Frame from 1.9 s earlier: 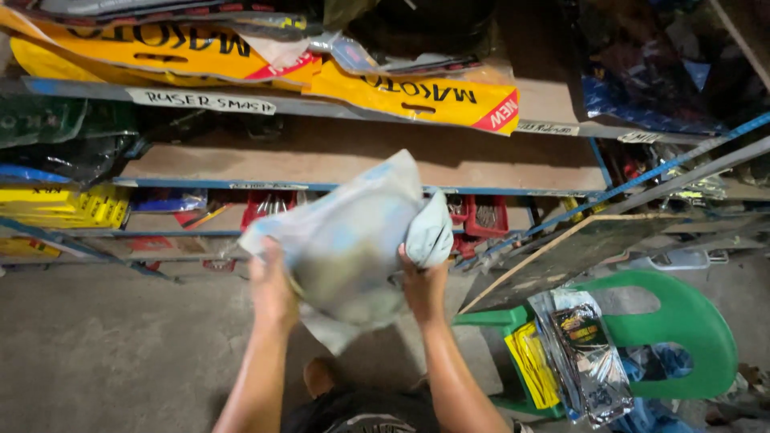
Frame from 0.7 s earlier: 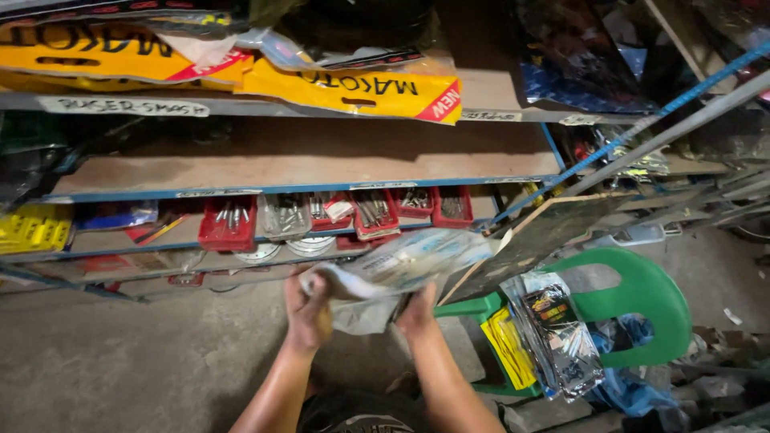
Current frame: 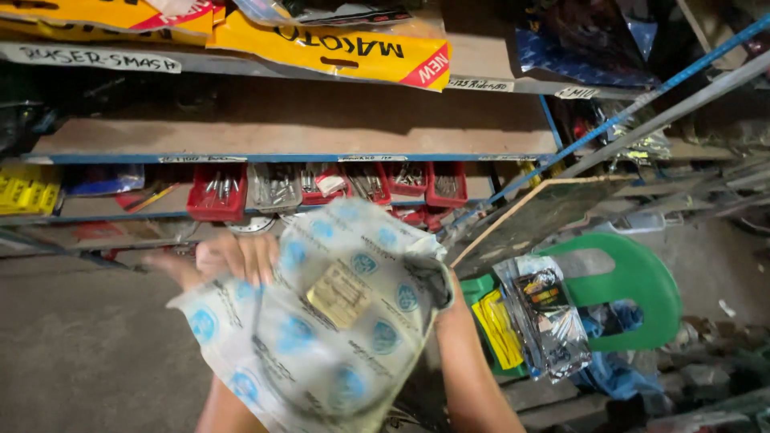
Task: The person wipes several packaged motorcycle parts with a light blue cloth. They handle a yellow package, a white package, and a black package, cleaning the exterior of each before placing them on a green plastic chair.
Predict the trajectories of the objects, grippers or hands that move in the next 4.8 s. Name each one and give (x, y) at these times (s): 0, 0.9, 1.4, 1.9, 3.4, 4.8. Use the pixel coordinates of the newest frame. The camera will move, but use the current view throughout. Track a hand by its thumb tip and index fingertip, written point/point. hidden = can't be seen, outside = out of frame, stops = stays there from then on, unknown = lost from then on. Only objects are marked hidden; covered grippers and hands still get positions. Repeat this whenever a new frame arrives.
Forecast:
white plastic package with blue logos: (322, 318) (334, 223) (372, 280) (364, 235) (297, 160) (283, 138)
light blue cloth: (433, 272) (400, 289) (454, 268) (440, 248) (347, 263) (307, 232)
left hand: (148, 264)/(240, 275) (343, 264)/(316, 253) (325, 257)/(307, 246) (326, 253)/(307, 228) (252, 182)/(262, 196) (268, 184)/(262, 165)
right hand: (408, 247)/(399, 244) (423, 259)/(418, 250) (447, 265)/(428, 265) (411, 244)/(423, 241) (367, 202)/(363, 206) (278, 197)/(301, 167)

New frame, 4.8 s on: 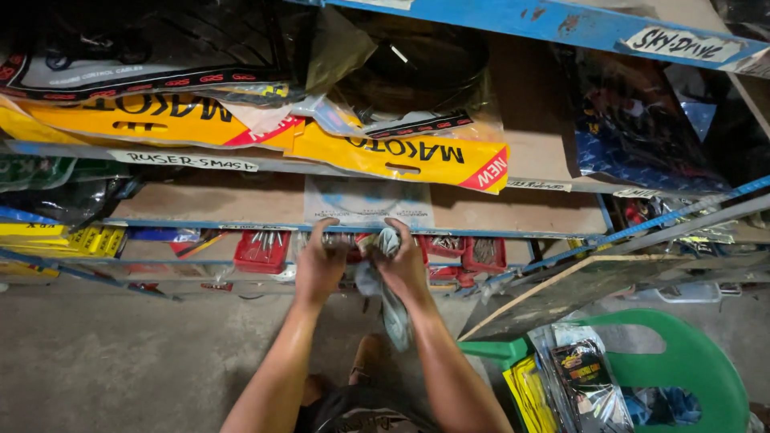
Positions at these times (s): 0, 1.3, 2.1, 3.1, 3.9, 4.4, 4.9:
white plastic package with blue logos: (367, 198) (425, 206) stops
light blue cloth: (387, 286) (469, 340) (569, 423) (578, 403) (610, 402) (687, 339) (663, 304)
black motorcycle cable package: (590, 385) (590, 385) (590, 385) (607, 373) (601, 358) (603, 346) (679, 343)
left hand: (350, 241)/(344, 222) (469, 293)/(470, 297) (589, 375)/(575, 386) (601, 347)/(587, 332) (584, 352)/(581, 339) (585, 341)/(582, 331) (616, 348)/(615, 332)
right hand: (360, 253)/(379, 222) (490, 333)/(478, 325) (614, 417)/(586, 405) (600, 420)/outside (642, 426)/(641, 427) (695, 367)/(694, 368) (654, 329)/(698, 316)

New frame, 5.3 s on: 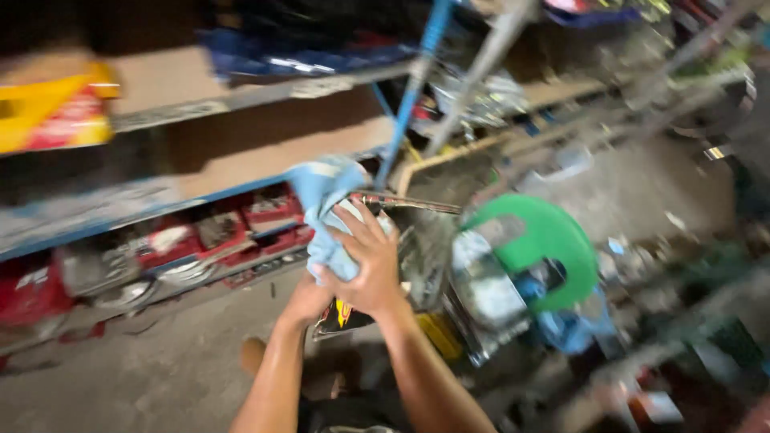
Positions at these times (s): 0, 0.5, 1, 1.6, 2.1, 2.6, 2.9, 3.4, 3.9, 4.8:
light blue cloth: (328, 216) (205, 243) (131, 268) (167, 286) (177, 279) (197, 272) (154, 297) (173, 293) (176, 288) (221, 261)
black motorcycle cable package: (387, 265) (315, 262) (234, 300) (232, 289) (206, 280) (209, 283) (214, 279) (223, 280) (215, 284) (204, 277)
left hand: (350, 289)/(352, 278) (227, 307)/(233, 292) (146, 314)/(156, 310) (90, 292)/(114, 301) (17, 298)/(41, 307) outside/(20, 314) (64, 292)/(80, 307) (84, 287)/(101, 305) (33, 291)/(64, 317) outside
right hand: (311, 261)/(327, 224) (207, 253)/(219, 212) (117, 290)/(138, 240) (142, 301)/(171, 283) (153, 282)/(165, 260) (182, 277)/(193, 258) (142, 294)/(145, 276) (155, 291)/(165, 271) (169, 287)/(165, 269) (203, 267)/(209, 252)

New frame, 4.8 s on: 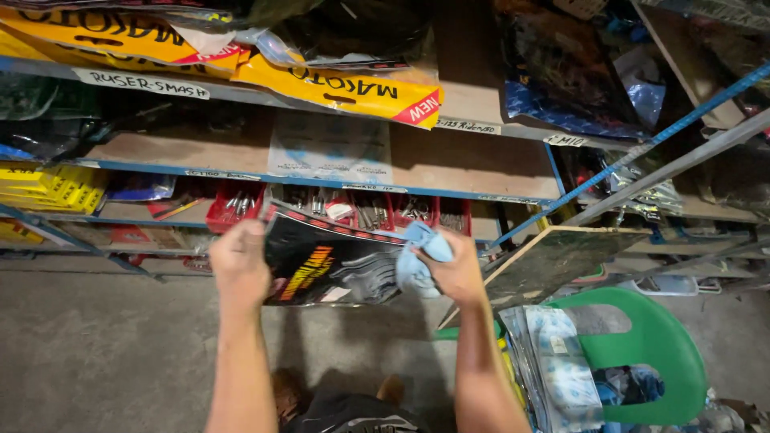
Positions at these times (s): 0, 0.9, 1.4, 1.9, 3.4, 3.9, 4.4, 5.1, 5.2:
light blue cloth: (421, 257) (422, 264) (406, 257) (424, 255) (449, 216) (463, 235) (428, 264) (400, 254) (404, 255)
black motorcycle cable package: (333, 259) (351, 272) (351, 324) (358, 296) (386, 277) (381, 274) (370, 268) (356, 275) (356, 280)
left hand: (261, 227)/(274, 241) (280, 218)/(277, 209) (371, 276)/(377, 266) (364, 272)/(364, 265) (389, 262)/(407, 250) (375, 255)/(392, 257) (310, 247)/(315, 212) (367, 254)/(372, 259) (358, 252)/(365, 257)
right hand: (406, 256)/(415, 247) (414, 250)/(423, 249) (408, 265)/(414, 244) (414, 246)/(429, 229) (423, 239)/(435, 211) (449, 248)/(457, 239) (414, 252)/(432, 238) (393, 255)/(408, 240) (398, 256)/(412, 239)

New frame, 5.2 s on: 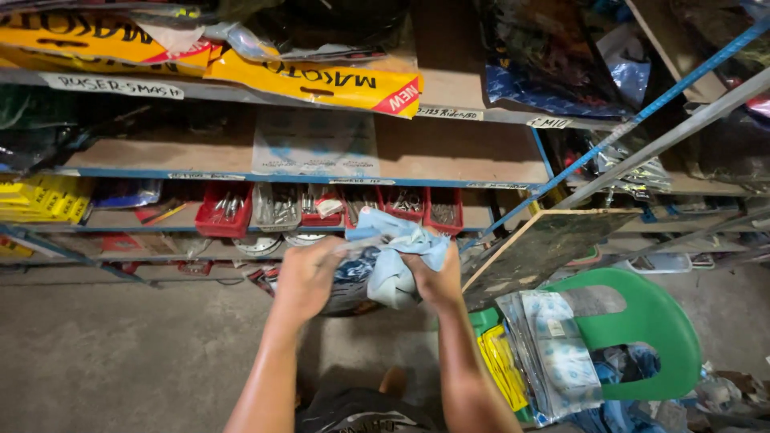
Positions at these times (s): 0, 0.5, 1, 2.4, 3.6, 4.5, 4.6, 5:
light blue cloth: (397, 253) (390, 249) (402, 264) (427, 220) (419, 229) (400, 229) (411, 219) (409, 228)
black motorcycle cable package: (349, 279) (340, 271) (352, 291) (350, 295) (372, 267) (359, 285) (362, 275) (362, 279)
left hand: (349, 251)/(357, 256) (325, 235)/(340, 238) (354, 257)/(347, 255) (331, 248)/(342, 241) (361, 253)/(364, 255) (373, 291)/(379, 284) (368, 291)/(372, 284) (374, 286)/(380, 285)
right hand: (391, 255)/(405, 237) (382, 249)/(392, 240) (394, 262)/(402, 252) (412, 249)/(432, 220) (407, 248)/(414, 223) (380, 243)/(399, 209) (389, 243)/(408, 216) (398, 246)/(400, 236)

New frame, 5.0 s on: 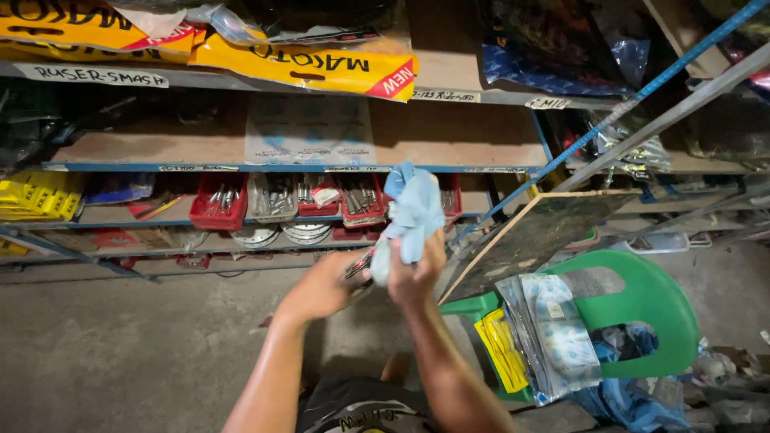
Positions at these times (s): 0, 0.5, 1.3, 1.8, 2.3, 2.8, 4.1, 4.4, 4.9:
light blue cloth: (409, 216) (429, 231) (367, 270) (375, 249) (439, 236) (306, 225) (334, 200) (302, 215) (336, 268)
black motorcycle cable package: (361, 269) (372, 253) (388, 241) (385, 234) (357, 243) (274, 203) (272, 262) (325, 240) (372, 230)
left hand: (373, 276)/(379, 275) (369, 283)/(375, 266) (365, 241)/(371, 241) (355, 248)/(358, 240) (308, 227)/(295, 219) (290, 218)/(295, 196) (251, 217)/(271, 215) (294, 218)/(309, 219) (307, 215)/(315, 213)
right hand: (398, 235)/(400, 225) (411, 257)/(431, 226) (364, 284)/(381, 257) (357, 288)/(367, 250) (411, 232)/(442, 229) (267, 258)/(285, 242) (307, 212)/(344, 180) (272, 257)/(313, 204) (331, 284)/(330, 248)

